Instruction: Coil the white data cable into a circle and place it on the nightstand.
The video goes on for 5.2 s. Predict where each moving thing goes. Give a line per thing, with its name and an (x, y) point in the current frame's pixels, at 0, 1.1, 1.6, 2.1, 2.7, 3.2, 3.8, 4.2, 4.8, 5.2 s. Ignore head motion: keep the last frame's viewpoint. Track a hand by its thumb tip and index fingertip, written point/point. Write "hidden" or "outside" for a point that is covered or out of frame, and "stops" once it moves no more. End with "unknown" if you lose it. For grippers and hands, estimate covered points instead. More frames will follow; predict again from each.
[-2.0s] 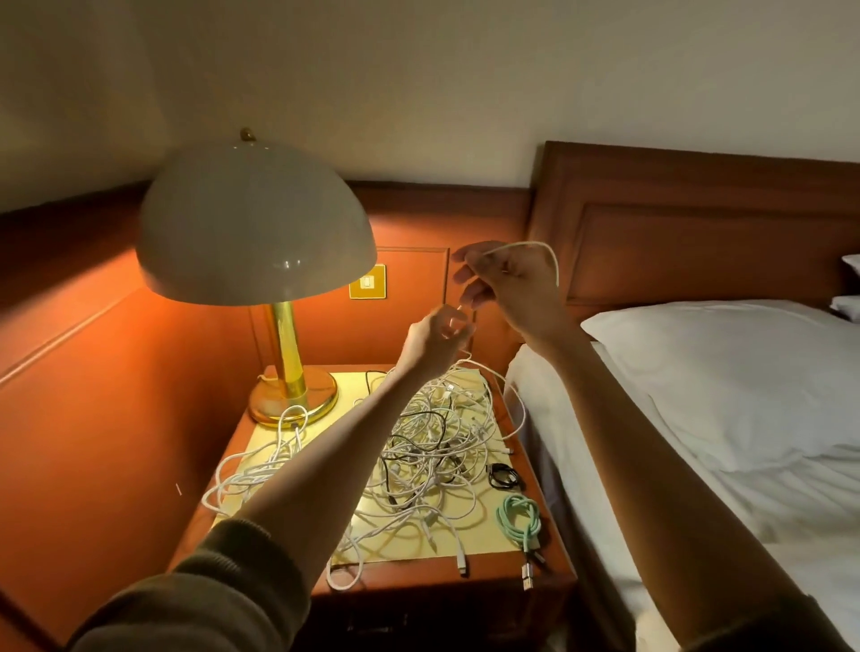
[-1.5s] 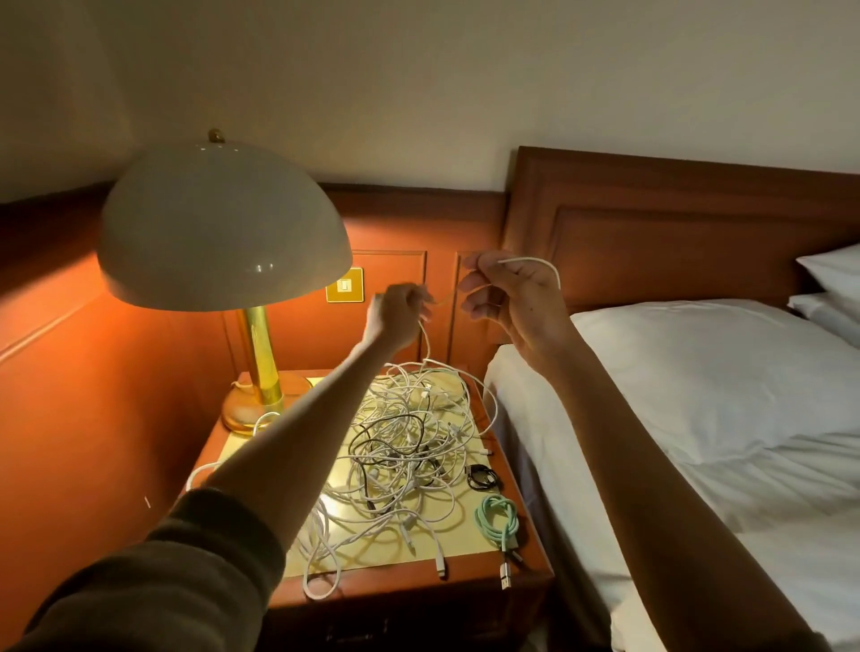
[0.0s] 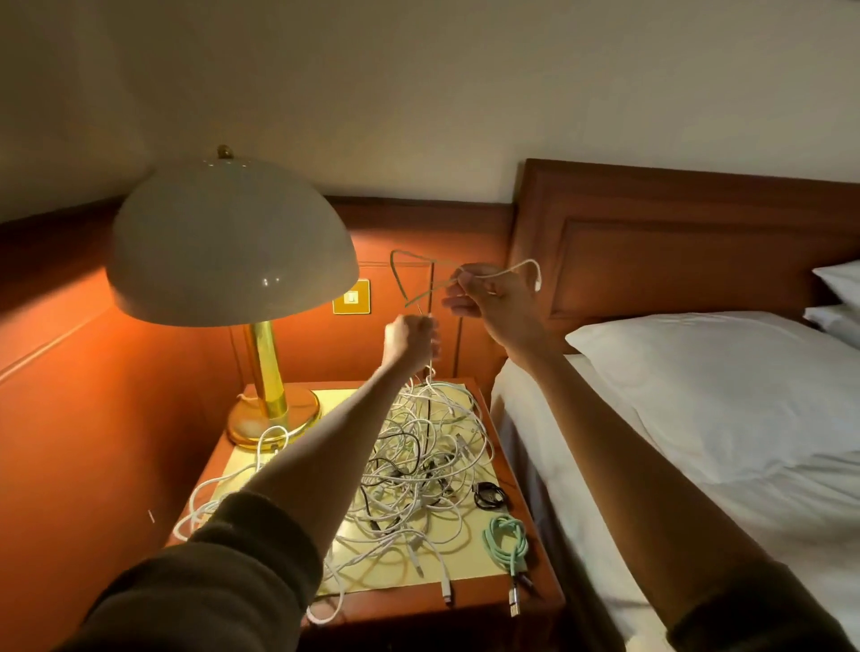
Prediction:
thin white data cable: (427, 288) (466, 244) (344, 421) (345, 619) (395, 532) (404, 511) (388, 458) (340, 483) (298, 478) (327, 507)
left hand: (429, 316)/(438, 332) (442, 301)/(433, 340) (170, 604)/(233, 595) (304, 426)/(358, 403) (305, 465)/(296, 534) (312, 466)/(339, 495) (351, 424)/(367, 431) (291, 407)/(325, 411) (244, 418)/(294, 415) (317, 494)/(339, 532)
right hand: (465, 280)/(455, 281) (461, 249)/(445, 249) (400, 408)/(394, 437) (320, 547)/(309, 592) (337, 451)/(320, 461) (373, 371)/(355, 362) (356, 458)/(360, 470) (345, 450)/(334, 485) (345, 457)/(317, 472) (364, 466)/(370, 459)

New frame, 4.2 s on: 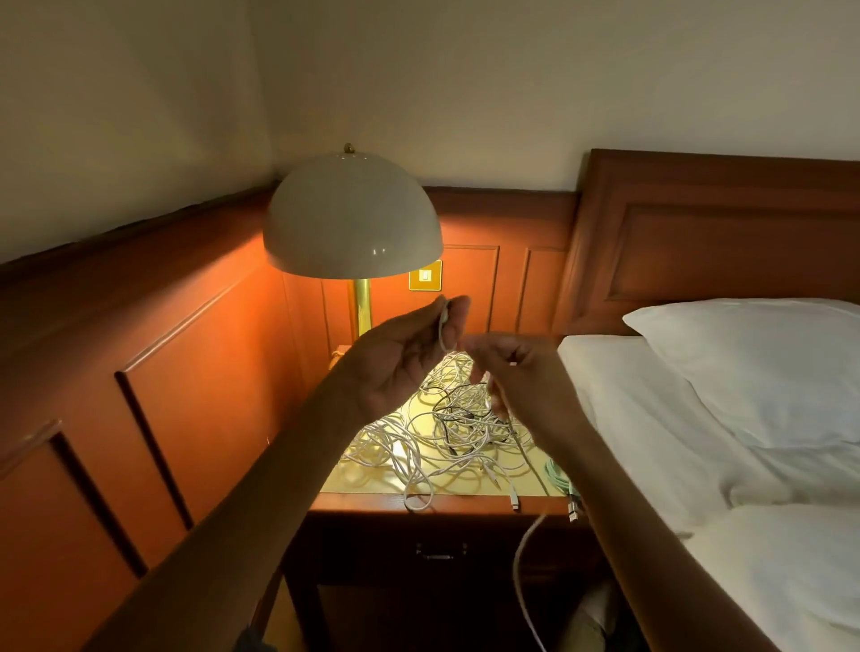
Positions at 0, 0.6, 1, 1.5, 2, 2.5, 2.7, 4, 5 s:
thin white data cable: (470, 356) (453, 340) (466, 365) (482, 375) (474, 350) (441, 302) (445, 306) (495, 347) (476, 362)
left hand: (440, 306)/(465, 306) (432, 294)/(460, 295) (454, 363)/(471, 384) (472, 373)/(488, 376) (466, 348)/(472, 346) (425, 286)/(439, 276) (432, 284)/(449, 293) (481, 333)/(496, 358) (498, 351)/(488, 381)
right hand: (472, 338)/(465, 359) (476, 336)/(460, 343) (495, 334)/(496, 333) (501, 359)/(505, 362) (479, 367)/(472, 370) (453, 362)/(444, 374) (458, 371)/(447, 374) (498, 347)/(484, 339) (500, 374)/(483, 358)

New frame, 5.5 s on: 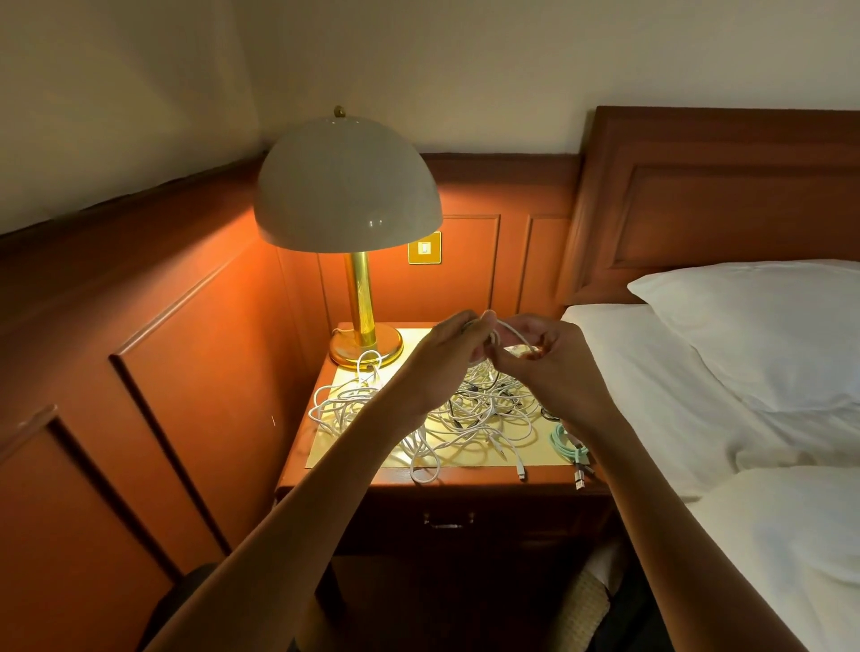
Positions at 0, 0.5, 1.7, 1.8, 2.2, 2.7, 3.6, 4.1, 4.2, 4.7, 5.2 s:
thin white data cable: (496, 336) (481, 332) (461, 337) (467, 332) (488, 337) (479, 354) (478, 344) (469, 347) (471, 348) (472, 358) (474, 358)
left hand: (488, 314)/(483, 351) (485, 302)/(486, 339) (457, 318)/(466, 329) (463, 317)/(469, 334) (487, 312)/(485, 356) (483, 325)/(483, 365) (477, 316)/(473, 352) (460, 310)/(464, 348) (466, 314)/(468, 350) (470, 322)/(469, 351) (470, 322)/(471, 364)
right hand: (488, 349)/(485, 331) (488, 337)/(482, 322) (485, 355)/(468, 346) (489, 348)/(479, 342) (485, 338)/(477, 338) (485, 354)/(478, 354) (501, 320)/(499, 315) (483, 328)/(469, 324) (470, 341)/(469, 330) (475, 354)/(476, 346) (473, 365)/(499, 341)

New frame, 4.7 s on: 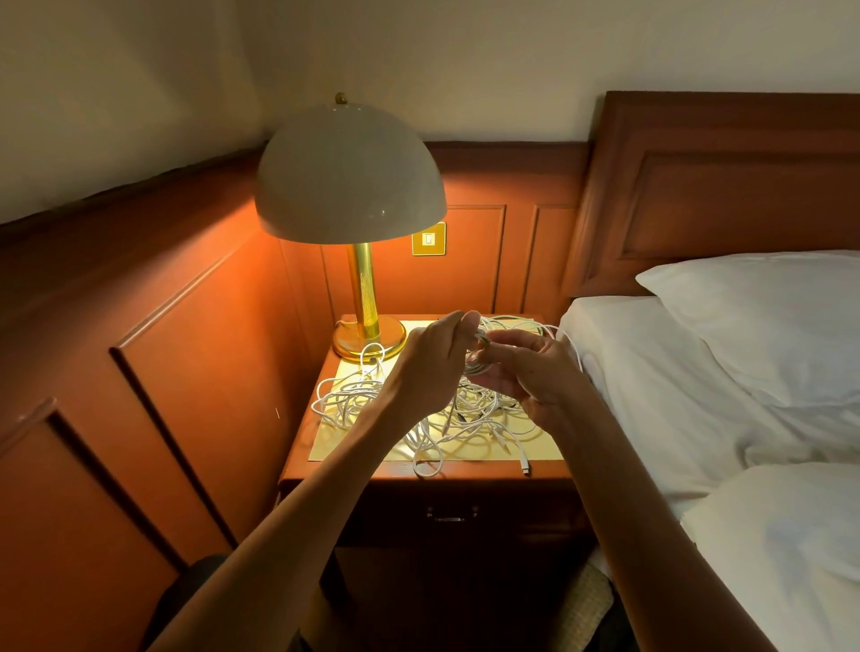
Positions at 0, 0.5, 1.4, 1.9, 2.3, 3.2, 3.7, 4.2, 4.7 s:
thin white data cable: (476, 352) (478, 352) (485, 333) (462, 328) (489, 334) (477, 338) (479, 340) (459, 340) (472, 343)
left hand: (473, 316)/(472, 345) (474, 316)/(475, 358) (470, 289)/(477, 331) (448, 286)/(443, 320) (474, 291)/(472, 329) (464, 296)/(474, 337) (468, 299)/(475, 336) (441, 304)/(455, 332) (456, 320)/(465, 330)
right hand: (478, 348)/(480, 340) (476, 359)/(503, 335) (515, 304)/(505, 299) (526, 329)/(525, 317) (515, 328)/(515, 322) (493, 338)/(477, 330) (478, 363)/(477, 356) (480, 406)/(469, 385) (508, 402)/(494, 378)

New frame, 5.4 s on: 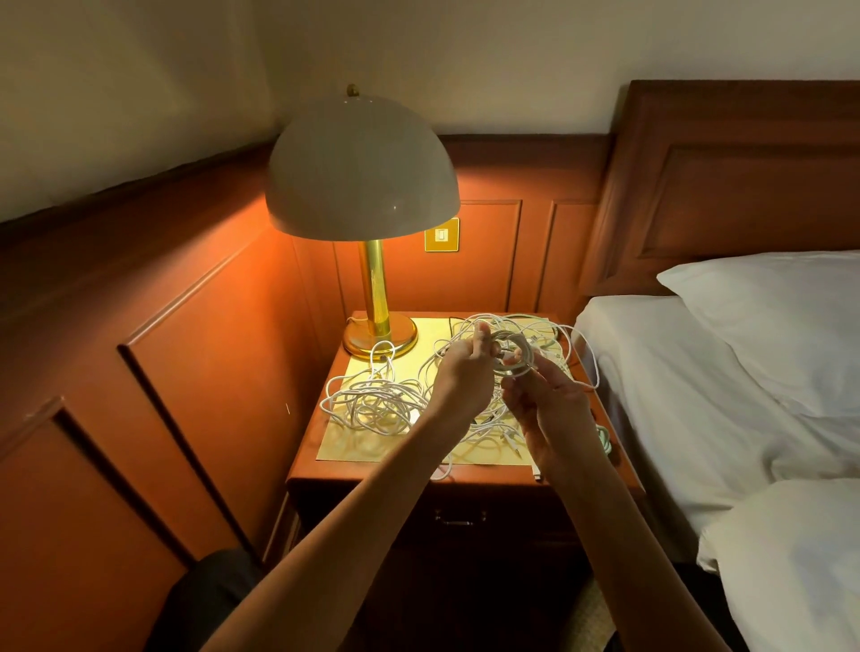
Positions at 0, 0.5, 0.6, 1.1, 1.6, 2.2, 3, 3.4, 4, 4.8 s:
thin white data cable: (508, 354) (513, 354) (520, 361) (512, 385) (500, 392) (486, 382) (500, 375) (513, 384) (574, 391) (617, 373)
left hand: (480, 322)/(500, 358) (494, 319)/(511, 356) (501, 328)/(514, 368) (509, 361)/(505, 380) (504, 361)/(509, 394) (493, 347)/(500, 378) (503, 343)/(510, 374) (512, 351)/(525, 381) (567, 368)/(562, 399) (562, 341)/(557, 348)
right hand: (513, 368)/(508, 349) (517, 357)/(498, 352) (512, 362)/(502, 359) (520, 388)/(508, 380) (497, 386)/(532, 349) (496, 380)/(491, 369) (512, 391)/(504, 380) (518, 406)/(515, 395) (557, 402)/(572, 363) (597, 386)/(614, 373)

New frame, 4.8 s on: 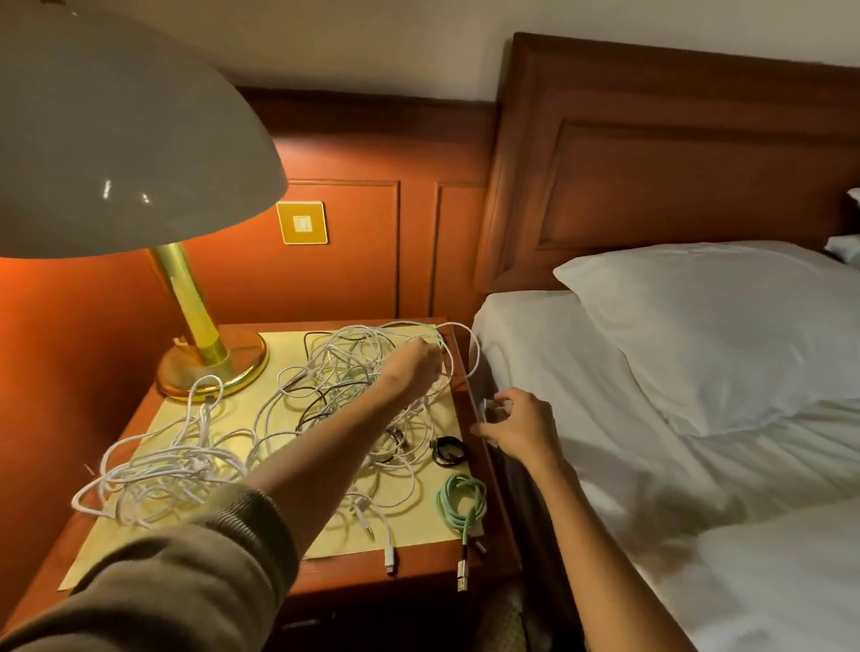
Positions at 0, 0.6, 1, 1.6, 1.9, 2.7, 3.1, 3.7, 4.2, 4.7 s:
thin white data cable: (494, 411) (447, 405) (450, 415) (442, 427) stops
long thick white cable: (168, 473) (168, 473) (168, 473) (182, 482) (184, 478) (91, 393) (66, 429) outside outside outside
left hand: (437, 365)/(433, 373) (418, 370)/(425, 368) (370, 401)/(387, 400) (144, 514)/(160, 458) (153, 495)/(157, 449) unknown
right hand: (471, 428)/(494, 406) (448, 417)/(451, 402) (443, 430)/(451, 401) (174, 537)/(215, 438) (227, 500)/(210, 489) (237, 497)/(242, 470) (181, 516)/(188, 515) outside outside outside

